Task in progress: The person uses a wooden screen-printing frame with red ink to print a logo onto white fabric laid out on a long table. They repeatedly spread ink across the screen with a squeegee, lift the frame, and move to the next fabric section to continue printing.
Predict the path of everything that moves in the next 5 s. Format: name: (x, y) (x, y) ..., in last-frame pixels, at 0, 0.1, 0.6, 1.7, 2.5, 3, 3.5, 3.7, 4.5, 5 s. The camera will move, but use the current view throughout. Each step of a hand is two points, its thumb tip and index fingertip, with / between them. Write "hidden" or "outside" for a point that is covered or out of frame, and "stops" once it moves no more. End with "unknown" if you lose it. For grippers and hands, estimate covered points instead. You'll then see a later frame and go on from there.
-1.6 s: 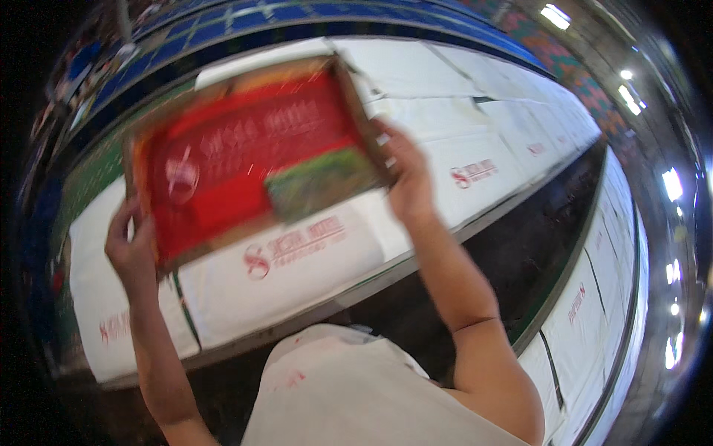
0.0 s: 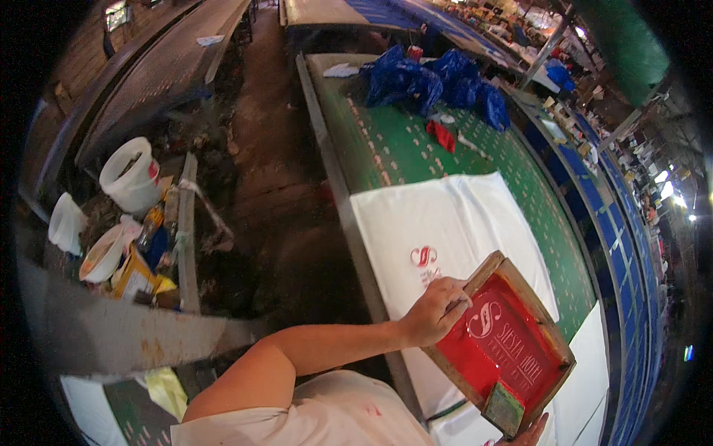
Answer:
wooden screen-printing frame with red ink: (499, 343) (500, 326) (470, 236) (296, 64) (294, 29) (331, 28) (366, 19) (382, 21) (452, 40) (489, 57)
green-stained squeegee: (504, 409) (506, 393) (489, 298) (322, 69) (303, 36) (328, 33) (361, 25) (377, 26) (446, 44) (481, 59)
left hand: (460, 307)/(464, 304) (462, 288)/(464, 285) (407, 196)/(405, 197) (256, 75)/(250, 69) (262, 35)/(262, 30) (309, 25)/(314, 23) (346, 13)/(349, 14) (359, 15)/(362, 16) (436, 32)/(438, 33) (476, 44)/(480, 45)
right hand: (523, 419)/(543, 414) (538, 403)/(551, 398) (537, 322)/(532, 310) (359, 68)/(358, 70) (324, 34)/(328, 35) (344, 36)/(352, 41) (372, 25)/(379, 30) (388, 25)/(394, 29) (454, 45)/(460, 48) (490, 55)/(495, 61)

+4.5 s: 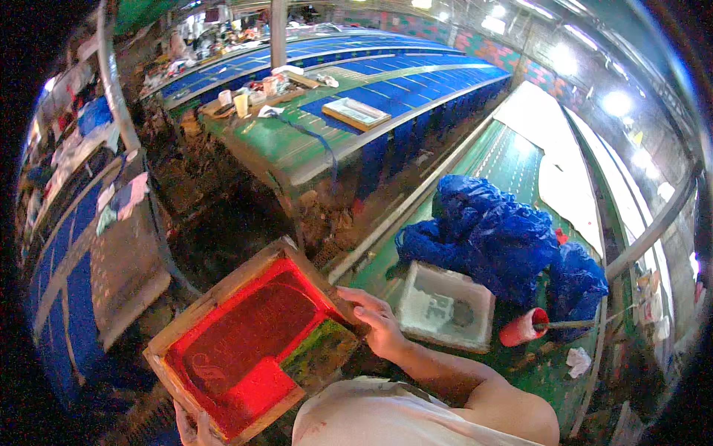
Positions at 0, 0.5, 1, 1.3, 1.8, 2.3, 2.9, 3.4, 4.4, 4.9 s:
wooden screen-printing frame with red ink: (254, 342) (211, 208) (270, 133) (334, 138) (440, 158) (464, 136) (489, 130) (505, 140) (516, 117) (521, 113)
green-stained squeegee: (319, 355) (238, 235) (289, 156) (346, 167) (431, 184) (459, 143) (488, 133) (499, 140) (512, 114) (521, 112)
left hand: (203, 411)/(183, 399) (135, 252)/(127, 239) (199, 160)/(197, 151) (268, 145)/(269, 135) (403, 139)/(413, 131) (435, 124)/(440, 121) (467, 122)/(471, 120) (487, 128)/(492, 128) (505, 111)/(509, 112) (508, 106)/(509, 106)
right hand: (353, 321)/(339, 299) (273, 194)/(270, 187) (323, 126)/(323, 123) (386, 155)/(394, 152) (471, 218)/(488, 223) (487, 158)/(495, 168) (510, 143)/(520, 154) (512, 154)/(524, 165) (521, 120)/(529, 126) (534, 118)/(537, 125)

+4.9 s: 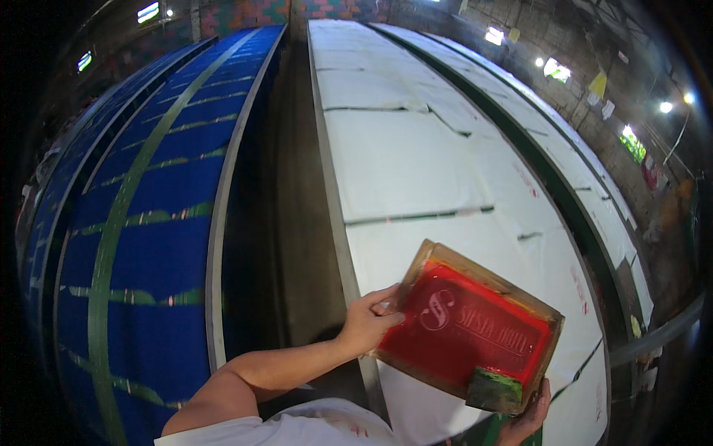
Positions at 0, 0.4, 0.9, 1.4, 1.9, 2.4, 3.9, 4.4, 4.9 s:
wooden screen-printing frame with red ink: (468, 328) (394, 191) (367, 120) (331, 77) (322, 53) (311, 43) (300, 27) stops
green-stained squeegee: (495, 392) (422, 240) (382, 138) (346, 83) (332, 54) (321, 44) (307, 27) stops
left hand: (400, 318)/(395, 287) (338, 185)/(339, 169) (327, 118)/(328, 111) (302, 79)/(300, 75) (300, 57)/(298, 55) (293, 46)/(291, 45) (287, 30)/(285, 30) (294, 26)/(293, 26) (289, 24)/(288, 24)
right hand: (545, 397)/(545, 377) (484, 251)/(483, 246) (427, 143)/(433, 150) (377, 83)/(380, 87) (354, 52)/(358, 55) (338, 42)/(340, 45) (316, 25)/(317, 26) (319, 22)/(320, 22) (313, 21)/(314, 21)

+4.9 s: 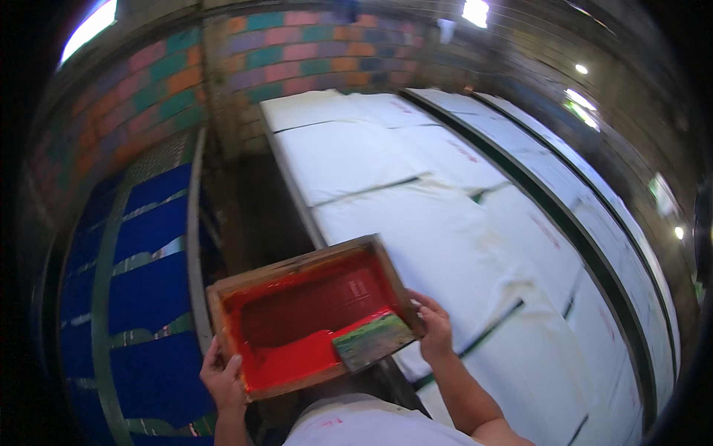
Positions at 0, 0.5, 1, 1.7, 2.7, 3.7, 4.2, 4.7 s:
wooden screen-printing frame with red ink: (314, 317) (285, 180) (256, 137) (281, 113) (294, 123) (293, 124) (294, 127) (292, 120)
green-stained squeegee: (373, 341) (320, 191) (279, 141) (284, 118) (283, 128) (283, 130) (282, 126) (286, 118)
left hand: (240, 357)/(222, 334) (239, 203)/(232, 193) (221, 152)/(216, 148) (258, 114)/(259, 110) (284, 119)/(290, 115) (283, 119)/(289, 117) (283, 118)/(289, 117) (293, 111)/(304, 106)
right hand: (423, 311)/(412, 292) (361, 177)/(359, 175) (304, 130)/(305, 133) (305, 118)/(313, 122) (292, 131)/(301, 137) (290, 134)/(300, 138) (277, 129)/(283, 125) (284, 119)/(288, 117)

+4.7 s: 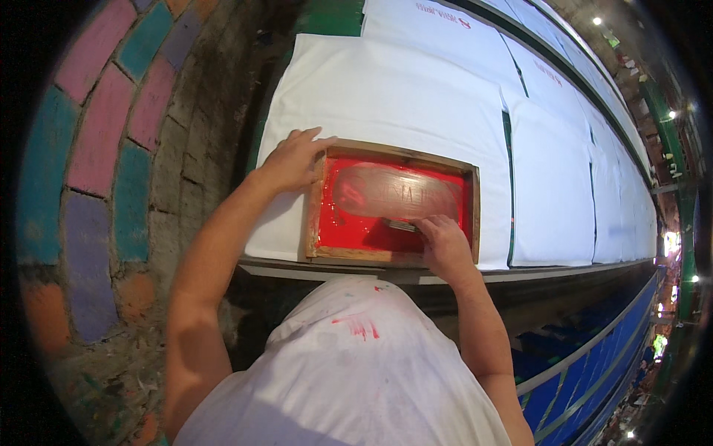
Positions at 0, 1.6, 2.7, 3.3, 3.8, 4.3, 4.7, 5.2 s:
green-stained squeegee: (410, 226) (413, 236) (451, 208) (425, 194) (343, 203) (358, 179) (363, 229) (373, 201)
left hand: (314, 174)/(333, 138) (302, 179)/(330, 151) (306, 180)/(333, 148) (324, 173)/(345, 151) (326, 174)/(346, 150) (318, 172)/(344, 148) (319, 173)/(342, 148) (314, 168)/(336, 150)
right hand: (426, 238)/(415, 222) (437, 247)/(414, 232) (457, 230)/(456, 211) (422, 211)/(428, 191) (365, 228)/(355, 205) (382, 195)/(364, 174) (391, 237)/(371, 222) (393, 209)/(370, 203)

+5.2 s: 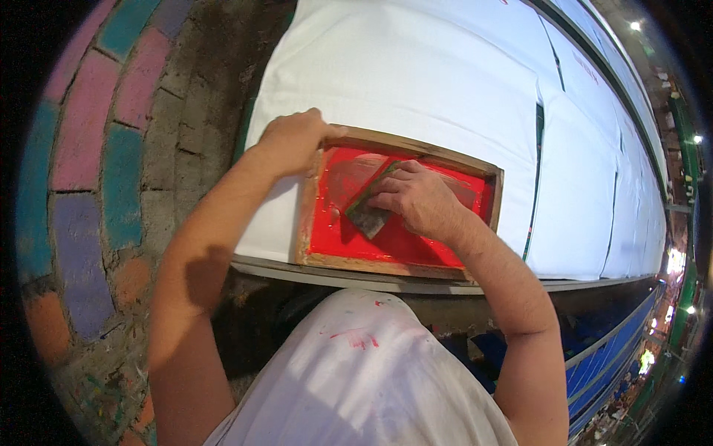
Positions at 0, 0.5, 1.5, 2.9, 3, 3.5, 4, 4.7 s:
wooden screen-printing frame with red ink: (399, 203) (412, 210) (422, 224) stops
green-stained squeegee: (377, 203) (456, 229) (450, 266) stops
left hand: (312, 154)/(339, 134) (299, 172)/(332, 131) (314, 145)/(327, 129) (411, 167)/(439, 147) (427, 178)/(454, 167) (372, 416)/(381, 432) (311, 429)/(317, 438) (304, 424)/(310, 430)
right hand: (400, 210)/(375, 201) (470, 242)/(454, 230) (372, 307)/(381, 297) (354, 401)/(359, 406) (354, 401)/(361, 407) (345, 419)/(345, 421) (340, 410)/(354, 417) (342, 409)/(355, 414)

